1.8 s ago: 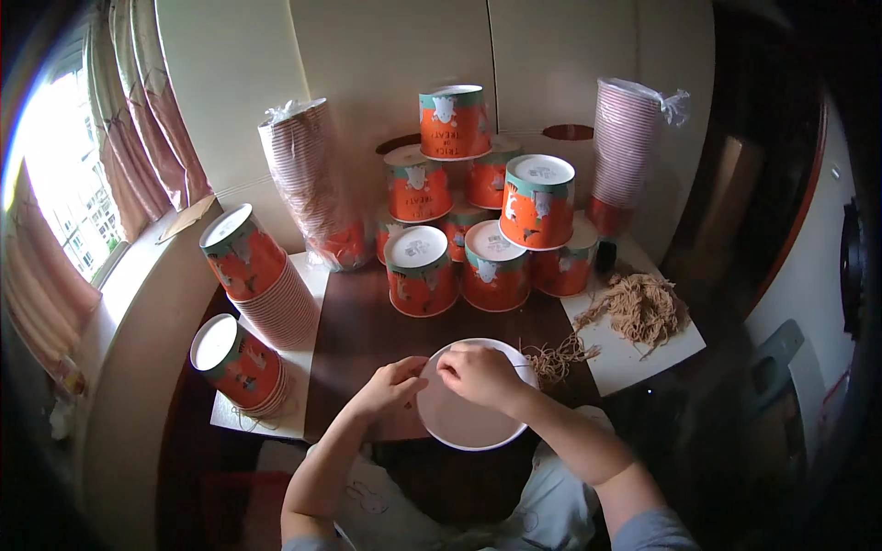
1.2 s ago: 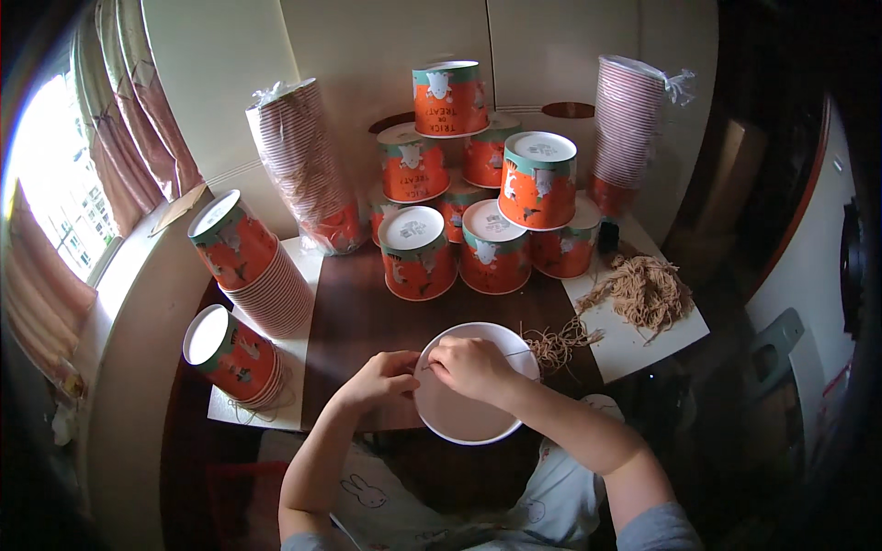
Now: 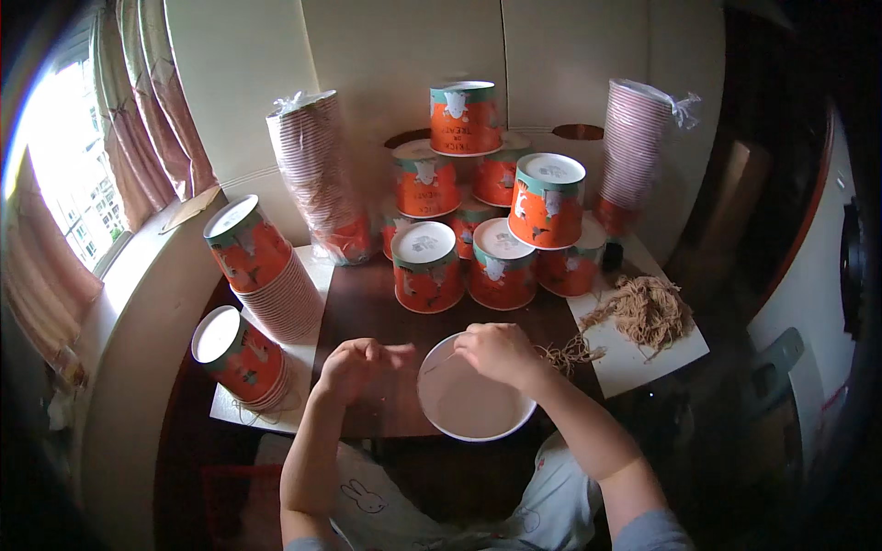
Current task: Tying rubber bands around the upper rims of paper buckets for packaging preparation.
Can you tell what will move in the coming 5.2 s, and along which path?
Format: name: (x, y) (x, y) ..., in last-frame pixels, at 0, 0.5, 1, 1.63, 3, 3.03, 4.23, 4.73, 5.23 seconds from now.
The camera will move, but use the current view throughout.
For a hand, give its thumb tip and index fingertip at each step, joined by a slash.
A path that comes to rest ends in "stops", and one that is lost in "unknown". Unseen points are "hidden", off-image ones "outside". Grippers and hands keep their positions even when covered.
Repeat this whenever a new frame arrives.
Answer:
piece of jute twine: (438, 364) (434, 361) (421, 361) (424, 362) (425, 363) (424, 363) (419, 368) (424, 362) (418, 358)
left hand: (370, 361)/(381, 365) (433, 366)/(434, 361) (413, 353)/(419, 353) (421, 367)/(411, 350) (413, 365)/(417, 355) (413, 364)/(417, 355) (405, 355)/(416, 357) (408, 355)/(411, 354) (385, 347)/(383, 345)
right hand: (462, 350)/(462, 347) (448, 353)/(440, 352) (440, 352)/(442, 349) (424, 367)/(421, 344) (426, 357)/(427, 344) (426, 357)/(427, 343) (418, 358)/(420, 352) (425, 349)/(426, 345) (427, 354)/(429, 352)

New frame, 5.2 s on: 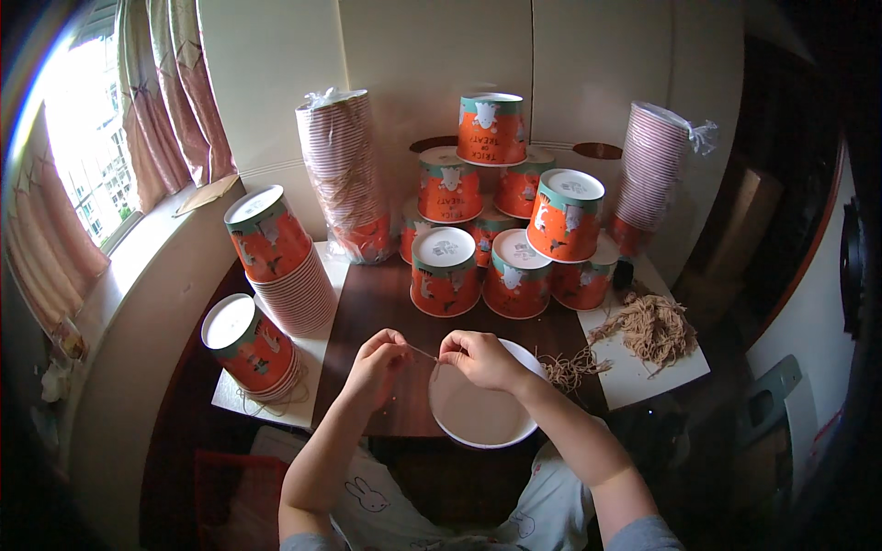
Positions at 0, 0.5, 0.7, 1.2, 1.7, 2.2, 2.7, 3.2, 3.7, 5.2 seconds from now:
orange paper bucket: (487, 395) (487, 395) (487, 395) (487, 395) (487, 395) (487, 395) (487, 395) (487, 395) (487, 395) (237, 336)
piece of jute twine: (433, 360) (434, 357) (434, 356) (434, 357) (434, 355) (441, 342) (447, 335) (463, 327) (462, 336) (273, 402)
left hand: (401, 346)/(400, 344) (427, 366)/(429, 355) (426, 360)/(427, 358) (427, 363)/(427, 359) (424, 362)/(426, 356) (418, 372)/(418, 369) (423, 373)/(423, 362) (413, 368)/(413, 367) (413, 353)/(414, 356) (227, 367)/(216, 350)
right hand: (442, 356)/(445, 354) (441, 353)/(442, 351) (441, 351)/(443, 350) (443, 354)/(445, 349) (441, 347)/(440, 350) (472, 314)/(463, 320) (469, 320)/(461, 329) (496, 300)/(494, 307) (489, 312)/(487, 320) (315, 405)/(298, 392)

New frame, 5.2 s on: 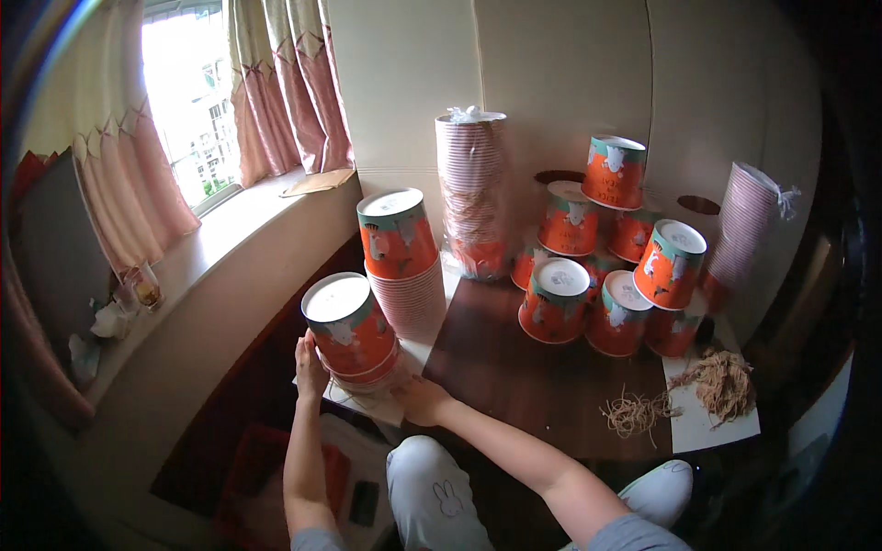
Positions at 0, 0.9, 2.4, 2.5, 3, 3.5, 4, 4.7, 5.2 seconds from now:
orange paper bucket: (554, 302) (554, 302) (584, 357) (585, 358) (553, 361) (554, 386) (560, 388) (568, 392) (573, 390)
piece of jute twine: hidden hidden hidden hidden hidden (633, 407) (672, 339) (606, 397) (600, 402)
left hand: (319, 351)/(312, 333) (358, 345)/(351, 320) (533, 364)/(540, 365) (534, 366)/(540, 363) (510, 364)/(511, 364) (510, 371)/(504, 372) (524, 371)/(513, 382) (518, 375)/(519, 382) (518, 379)/(520, 386)
right hand: (404, 405)/(389, 390) (503, 480)/(509, 467) (630, 376)/(622, 366) (629, 376)/(623, 366) (632, 360)/(626, 342) (595, 405)/(599, 402) (698, 291)/(697, 292) (540, 380)/(539, 379) (536, 389)/(536, 389)

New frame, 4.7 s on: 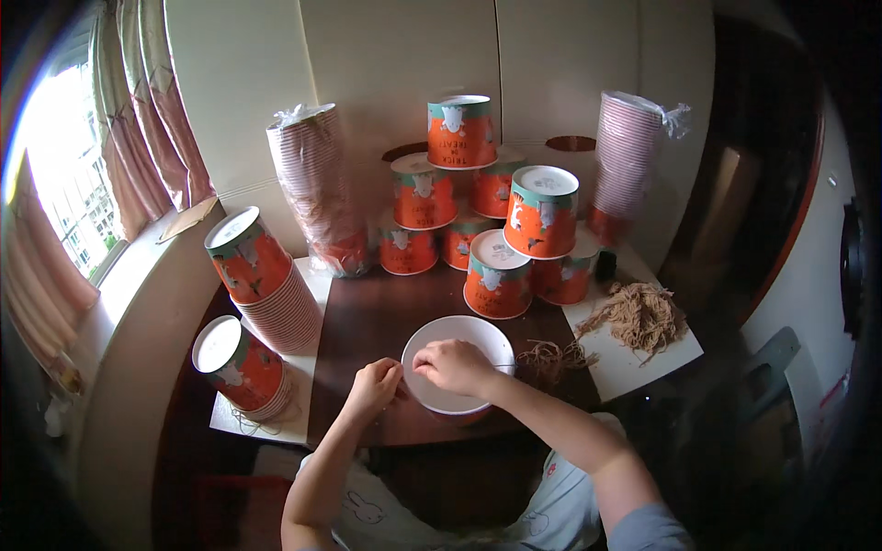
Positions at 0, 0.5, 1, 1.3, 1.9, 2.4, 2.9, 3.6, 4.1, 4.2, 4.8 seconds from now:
piece of jute twine: (499, 366) (496, 372) (493, 371) (494, 371) (493, 371) (492, 369) (434, 374) (531, 323) (433, 388) (428, 382) (422, 368)
left hand: (399, 366)/(404, 371) (399, 370)/(405, 375) (398, 371)/(404, 376) (398, 370)/(403, 376) (398, 381)/(404, 381) (409, 390)/(403, 384) (342, 366)/(348, 371) (368, 348)/(370, 349) (399, 357)/(402, 352) (402, 363)/(403, 362) (418, 375)/(419, 375)
right hand: (419, 366)/(420, 365) (420, 375)/(421, 374) (415, 380)/(420, 379) (415, 383)/(418, 381) (415, 384)/(413, 380) (417, 382)/(414, 377) (460, 361)/(453, 355) (560, 274)/(566, 264) (458, 396)/(452, 387) (445, 376)/(441, 373) (424, 364)/(429, 358)

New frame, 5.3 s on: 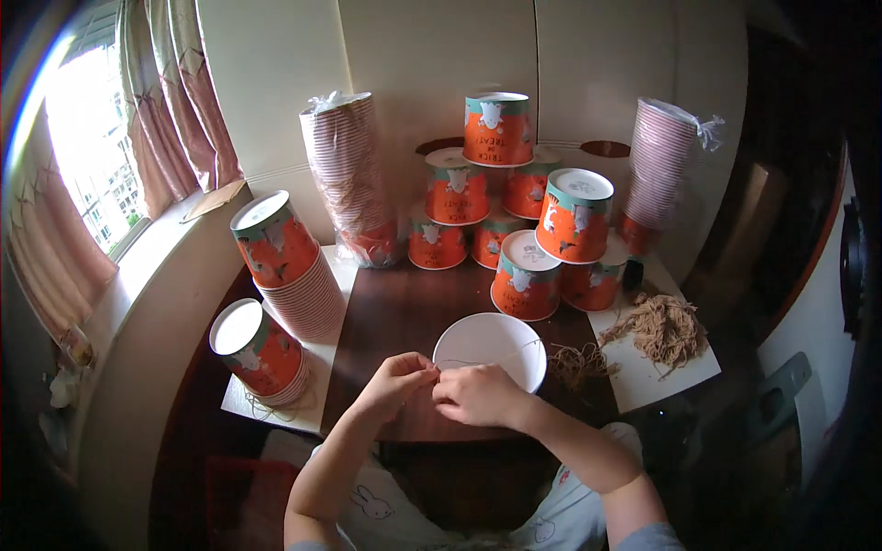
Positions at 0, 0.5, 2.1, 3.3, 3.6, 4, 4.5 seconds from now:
piece of jute twine: (458, 362) (438, 375) (442, 375) (438, 378) (444, 374) (439, 373) (436, 372)
left hand: (433, 369)/(434, 373) (431, 382)/(430, 367) (428, 380)/(432, 372) (424, 374)/(428, 365) (429, 379)/(431, 367) (431, 374)/(428, 363) (413, 362)/(410, 356)
right hand: (439, 403)/(446, 399) (439, 379)/(441, 366) (444, 369)/(451, 355) (440, 379)/(439, 368) (443, 366)/(443, 366) stops

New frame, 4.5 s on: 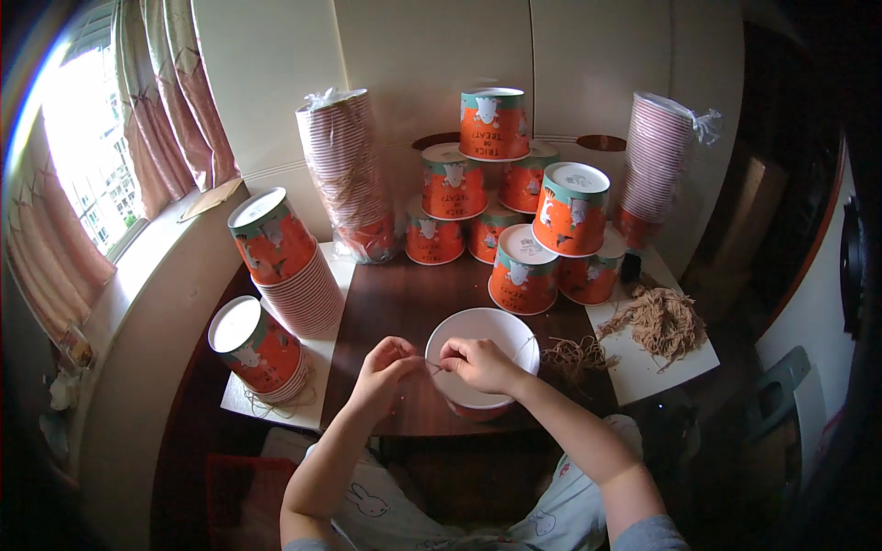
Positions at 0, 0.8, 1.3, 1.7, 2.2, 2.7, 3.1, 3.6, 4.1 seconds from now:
left hand: (411, 356)/(408, 350) (429, 363)/(429, 362) (428, 367)/(428, 363) (427, 367)/(423, 358) (424, 379)/(423, 370) (434, 384)/(428, 366) (431, 383)/(430, 376) (425, 396)/(436, 388) (433, 399)/(434, 390)
right hand: (443, 361)/(443, 359) (439, 360)/(441, 359) (441, 359)/(441, 356) (430, 359)/(434, 350) (437, 334)/(443, 332) (431, 345)/(439, 339) (431, 350)/(439, 342) (439, 346)/(453, 336) (454, 334)/(470, 325)

